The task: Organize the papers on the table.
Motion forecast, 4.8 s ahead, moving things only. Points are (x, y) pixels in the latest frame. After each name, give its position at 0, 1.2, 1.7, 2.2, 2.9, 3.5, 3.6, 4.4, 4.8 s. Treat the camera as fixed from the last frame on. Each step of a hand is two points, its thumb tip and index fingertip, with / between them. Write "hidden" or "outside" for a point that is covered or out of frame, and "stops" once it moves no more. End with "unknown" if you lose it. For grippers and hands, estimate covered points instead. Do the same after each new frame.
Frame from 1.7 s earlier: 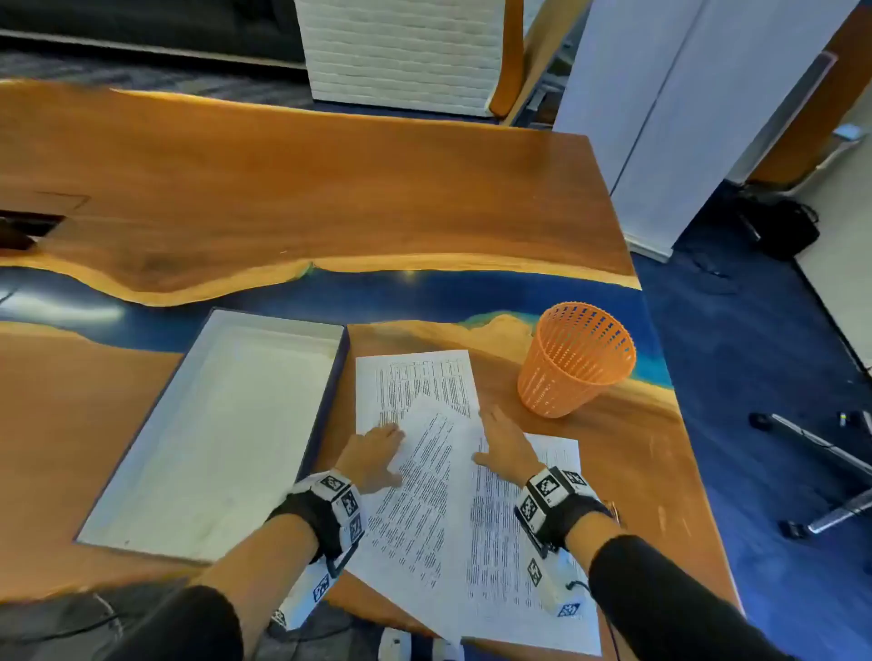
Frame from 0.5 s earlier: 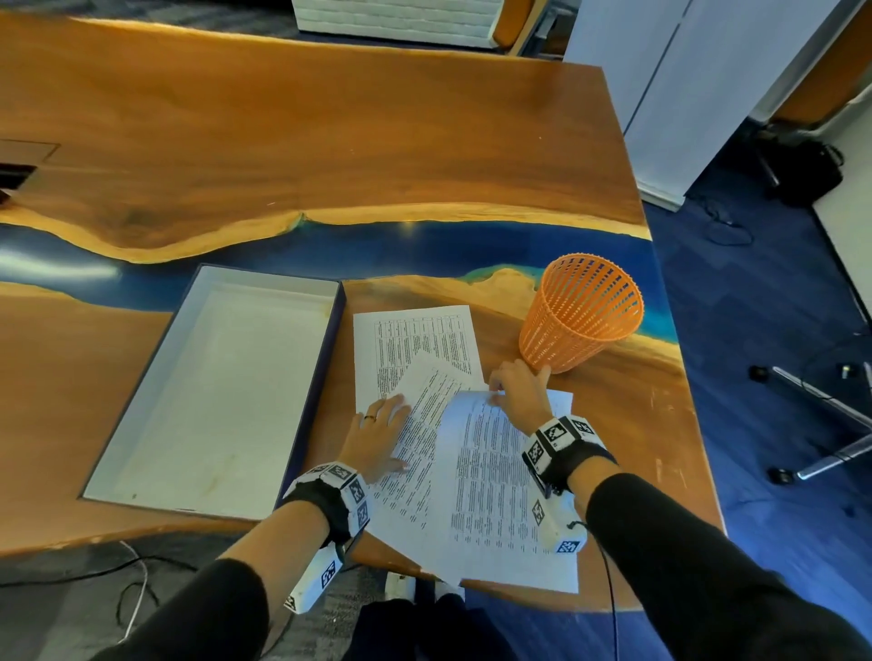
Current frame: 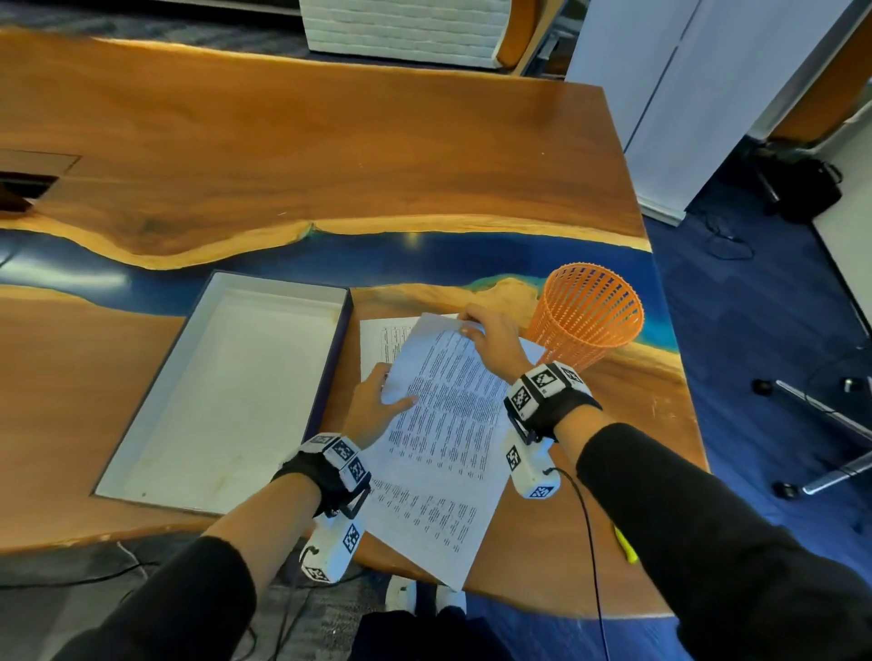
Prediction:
printed paper sheet: (450, 405) (375, 346) (375, 346) (372, 336) hidden hidden hidden hidden hidden
printed paper sheet: (428, 515) (428, 515) (429, 464) (427, 436) (386, 366) (374, 326) (381, 313) (400, 297) (395, 317)
left hand: (416, 394)/(403, 376) (333, 338)/(326, 337) (331, 338)/(326, 335) (344, 324)/(337, 327) (374, 335)/(384, 334) (348, 317)/(348, 297) (348, 311)/(347, 292) (366, 325)/(362, 302) (370, 327)/(370, 314)
right hand: (461, 327)/(458, 329) (467, 424)/(486, 382) (498, 402)/(490, 393) (495, 363)/(505, 373) (460, 292)/(467, 307) (478, 300)/(496, 279) (472, 301)/(486, 278) (481, 327)/(477, 306) (479, 329)/(475, 315)

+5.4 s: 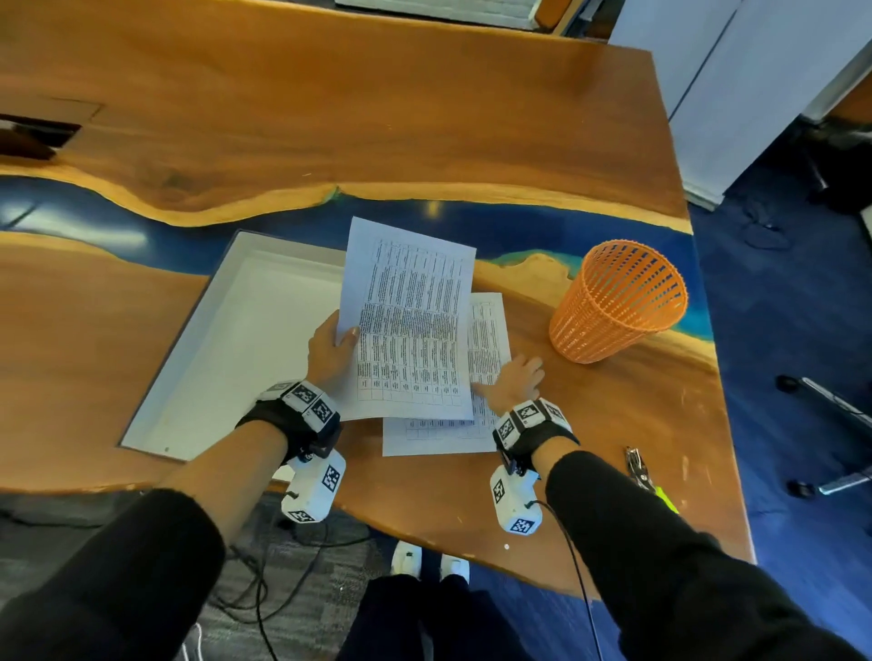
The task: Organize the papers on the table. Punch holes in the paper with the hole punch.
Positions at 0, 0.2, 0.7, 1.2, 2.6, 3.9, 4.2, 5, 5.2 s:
printed paper sheet: (407, 322) (398, 322) (392, 312) (383, 313) hidden hidden hidden hidden hidden
printed paper sheet: (470, 382) (470, 382) (471, 367) (522, 206) (474, 273) (476, 382) (492, 409) (480, 397) (466, 362)
hole punch with green handles: (647, 481) (647, 481) (647, 481) (647, 481) (647, 481) (647, 481) (647, 481) (632, 481) (603, 444)
left hand: (361, 321)/(360, 309) (350, 326)/(348, 312) (338, 317)/(336, 303) (348, 304)/(340, 301) (421, 282)/(403, 261) (433, 381)/(432, 355) (450, 407)/(446, 381) (434, 396)/(430, 368) (421, 367)/(418, 338)
right hand: (470, 385)/(517, 364) (467, 389)/(511, 362) (499, 359)/(495, 356) (564, 254)/(558, 252) (518, 296)/(535, 270) (567, 400)/(554, 390) (627, 487)/(660, 469) (603, 484)/(642, 492) (572, 453)/(597, 461)

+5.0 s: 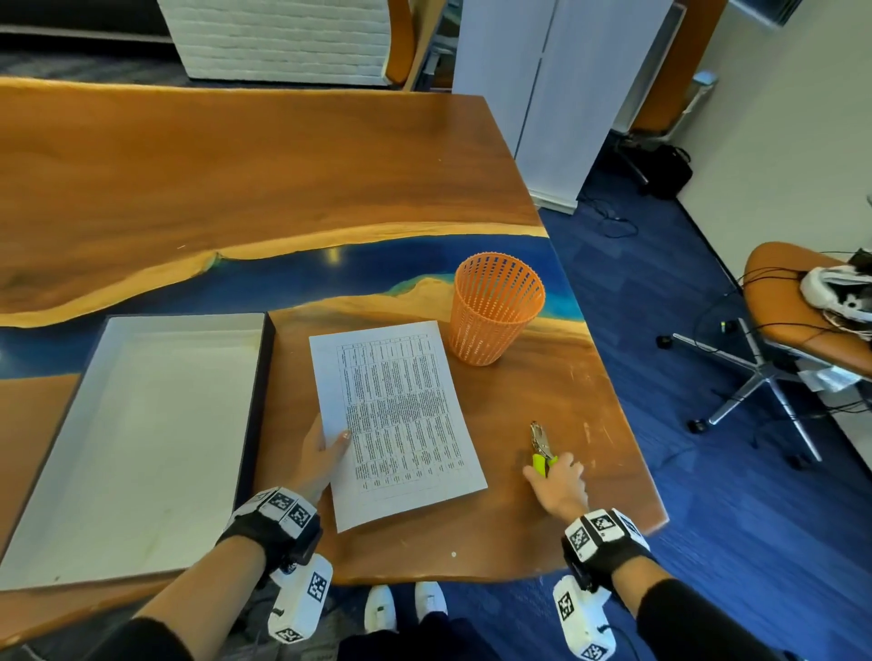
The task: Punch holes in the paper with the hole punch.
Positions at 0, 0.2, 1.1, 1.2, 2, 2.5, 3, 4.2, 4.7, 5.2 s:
printed paper sheet: (396, 420) (376, 391) (363, 305) (362, 305) (359, 310) (361, 316) stops
hole punch with green handles: (542, 455) (506, 430) (352, 461) (352, 460) (347, 459) (347, 454) (350, 447) (357, 454) (385, 444) (388, 444)
left hand: (352, 431)/(344, 406) (332, 406)/(324, 380) (320, 324)/(309, 303) (320, 325)/(308, 305) (321, 328)/(307, 307) (322, 335)/(311, 313) stops
right hand: (523, 467)/(557, 463) (489, 446)/(511, 447) (361, 479)/(355, 469) (362, 480)/(355, 468) (359, 476)/(355, 472) (364, 476)/(359, 473) (364, 474)/(358, 474) (366, 467)/(358, 419) (393, 462)/(391, 458) (398, 470)/(399, 458)

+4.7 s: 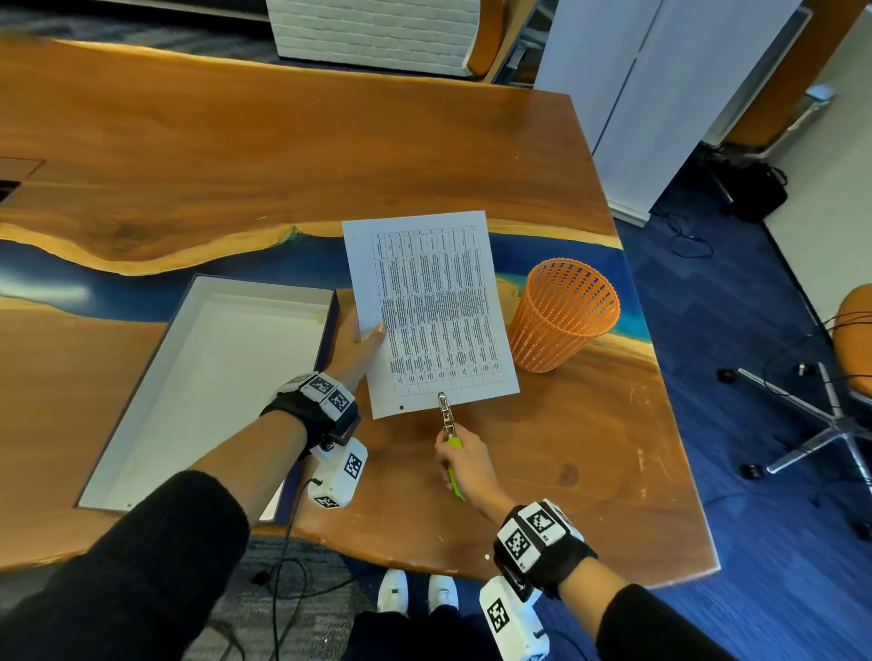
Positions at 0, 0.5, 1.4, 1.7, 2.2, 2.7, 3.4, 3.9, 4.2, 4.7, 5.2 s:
hole punch with green handles: (451, 439) (455, 439) (452, 438) (452, 436) (452, 436) (453, 435) (482, 430) stops
right hand: (441, 455)/(441, 451) (446, 464)/(449, 453) (448, 470)/(451, 455) (445, 468)/(449, 454) (433, 443)/(452, 391) (440, 440)/(448, 386) (467, 436)/(467, 425) (475, 450)/(480, 437) (474, 457)/(480, 438) (476, 459)/(482, 442) (466, 434)/(491, 389)

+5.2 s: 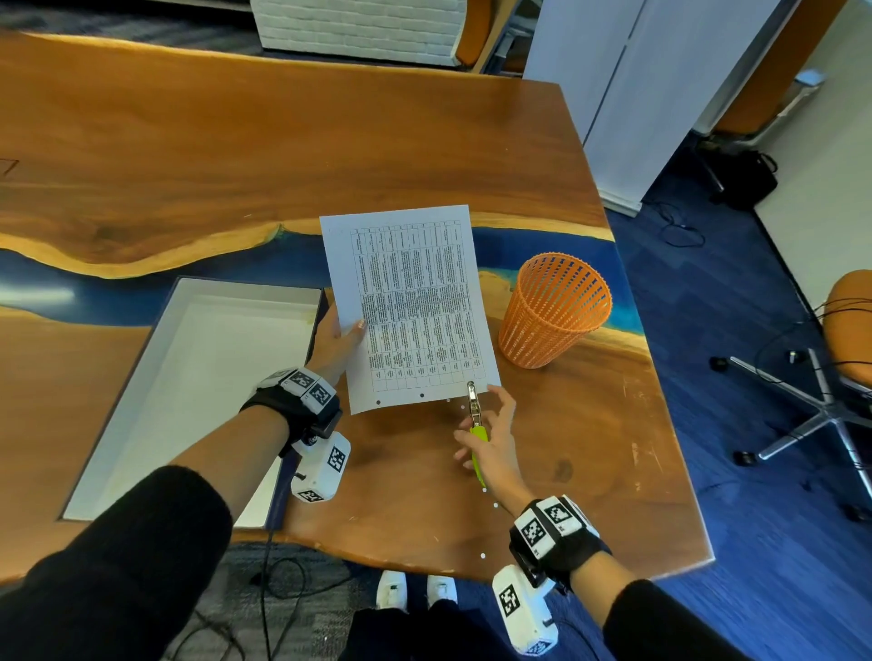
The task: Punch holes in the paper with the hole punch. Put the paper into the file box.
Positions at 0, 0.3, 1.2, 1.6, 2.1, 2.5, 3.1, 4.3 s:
printed paper sheet: (409, 307) (410, 308) (403, 311) (400, 318) (398, 323) (392, 320) (386, 341) (221, 405)
hole punch with green handles: (477, 429) (479, 427) (525, 430) (585, 455) (591, 468) stops
left hand: (368, 322)/(361, 297) (370, 322)/(364, 297) (365, 321)/(354, 299) (357, 329)/(352, 305) (358, 327)/(347, 304) (340, 345)/(338, 319) (310, 348)/(301, 329) (170, 414)/(164, 399)
right hand: (459, 434)/(483, 388) (466, 434)/(476, 383) (514, 437)/(528, 411) (569, 472)/(594, 465) (504, 366)/(508, 350) (461, 333)/(461, 318) (455, 357)/(471, 328) (276, 404)/(281, 399)

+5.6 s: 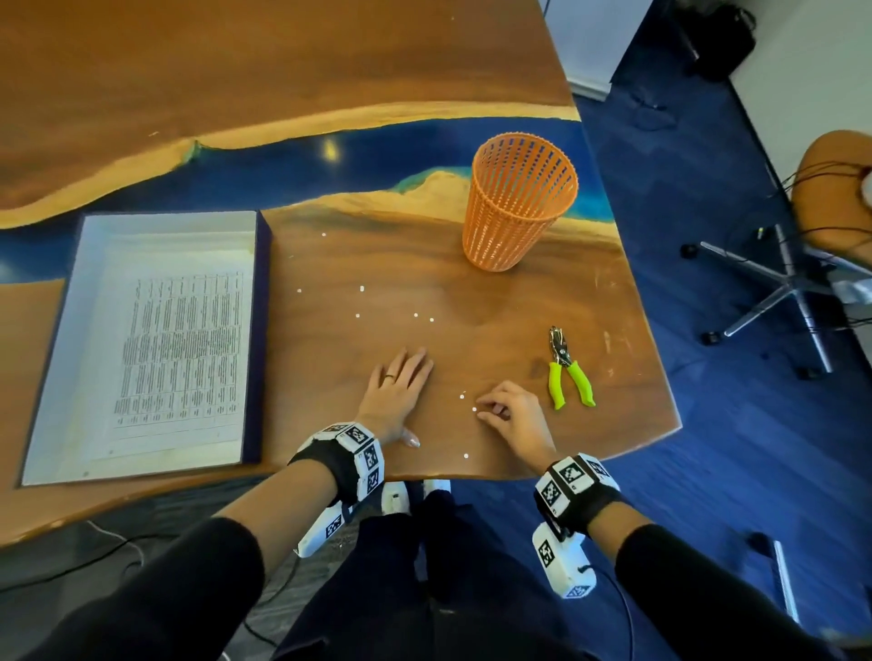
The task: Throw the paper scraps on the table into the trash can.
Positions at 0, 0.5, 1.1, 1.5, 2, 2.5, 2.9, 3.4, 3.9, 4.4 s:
tiny white paper scrap: (474, 409) (475, 409) (476, 405) (478, 406) (480, 405) (489, 341) (525, 163) (524, 165) hidden hidden
left hand: (415, 446)/(426, 358) (415, 447)/(426, 357) (416, 447)/(426, 358) (414, 447)/(426, 357) (416, 447)/(426, 357) (420, 425)/(433, 342) (415, 401)/(435, 326) (414, 404)/(433, 329) (414, 408)/(433, 331) (414, 418)/(432, 331)
right hand: (480, 415)/(477, 404) (478, 408)/(477, 411) (479, 405)/(478, 407) (481, 408)/(481, 409) (481, 407)/(482, 407) (487, 348)/(491, 350) (527, 159)/(527, 164) (523, 160)/(526, 171) (510, 175)/(518, 180) (476, 399)/(472, 393)

